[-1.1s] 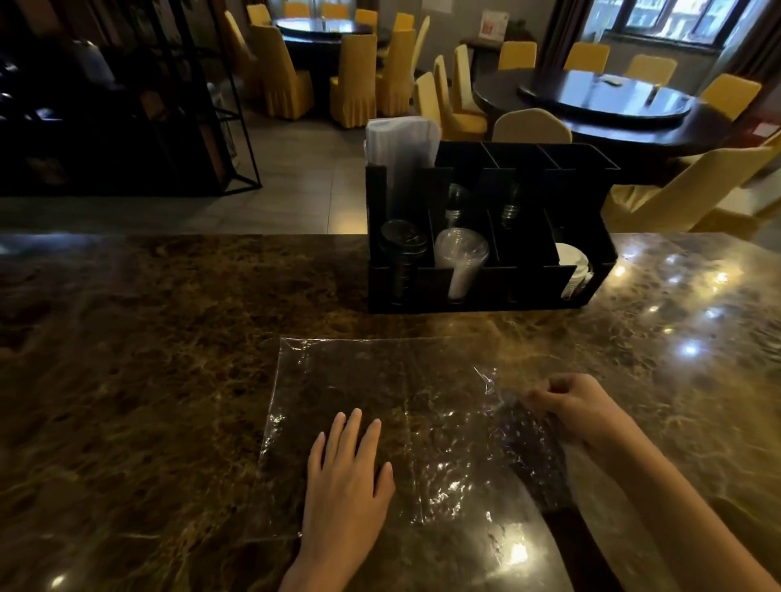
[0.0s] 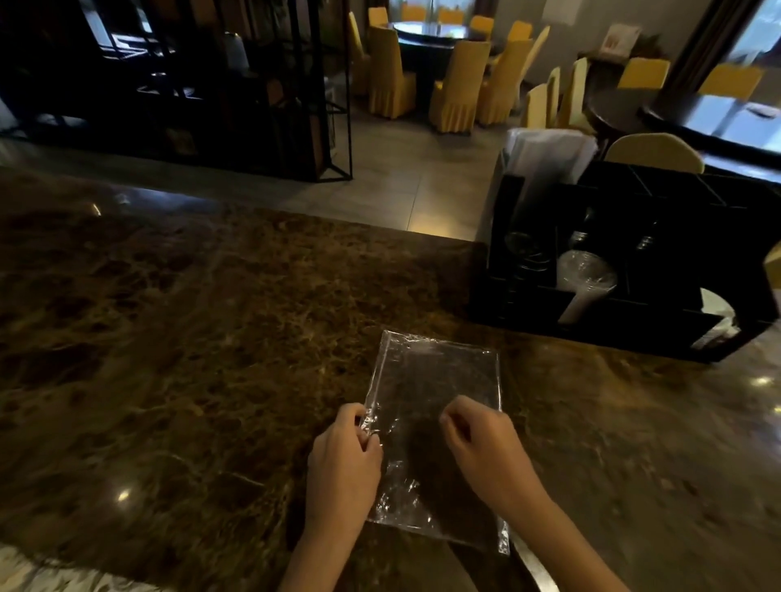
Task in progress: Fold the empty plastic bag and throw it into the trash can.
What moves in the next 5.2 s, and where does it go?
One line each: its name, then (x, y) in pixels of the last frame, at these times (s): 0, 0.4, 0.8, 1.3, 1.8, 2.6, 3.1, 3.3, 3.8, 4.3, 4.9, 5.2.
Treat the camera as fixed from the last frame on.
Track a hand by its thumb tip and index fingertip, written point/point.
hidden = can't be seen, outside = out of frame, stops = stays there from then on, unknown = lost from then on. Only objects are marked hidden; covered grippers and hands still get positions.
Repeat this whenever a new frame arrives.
clear plastic bag: (433, 433) (437, 430) (437, 428) (430, 437) (432, 431) (431, 434) (426, 431) (435, 405) (436, 409) (436, 412) (436, 451) (433, 456)
left hand: (377, 430)/(367, 404) (376, 443)/(362, 410) (370, 436)/(364, 406) (355, 470)/(332, 423) (371, 452)/(342, 399) (414, 387)/(415, 363) (387, 342)/(370, 308) (396, 338)/(381, 322) (389, 359)/(386, 353) (384, 375)/(382, 373) (381, 388)/(389, 380) (389, 407)/(394, 390)
right hand: (442, 418)/(436, 426) (378, 446)/(362, 405) (382, 436)/(366, 396) (383, 367)/(380, 341) (482, 334)/(483, 316) (486, 386)/(488, 362) (488, 351)/(488, 358) (502, 325)/(501, 329) (492, 374)/(490, 376) (496, 373)/(497, 379) (518, 422)/(503, 428) (505, 437)/(489, 436)

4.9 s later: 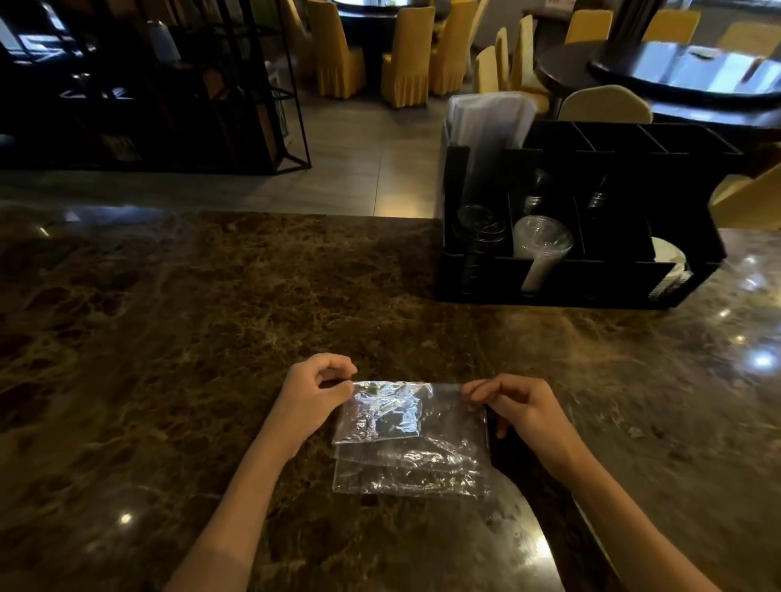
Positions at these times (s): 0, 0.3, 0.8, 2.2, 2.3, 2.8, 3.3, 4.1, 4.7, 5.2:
clear plastic bag: (412, 437) (411, 442) (427, 448) (413, 444) (414, 445) (411, 438) (459, 493) outside outside outside
left hand: (351, 383)/(357, 373) (362, 400)/(364, 382) (427, 436)/(431, 391) (365, 389)/(363, 375) (364, 391)/(361, 385) (346, 387)/(343, 378) (393, 470)/(391, 471) outside outside outside
right hand: (490, 396)/(475, 404) (479, 413)/(463, 414) (476, 430)/(457, 430) (466, 406)/(468, 386) (465, 408)/(470, 388) (468, 435)/(470, 431) (539, 489)/(533, 500) outside outside outside

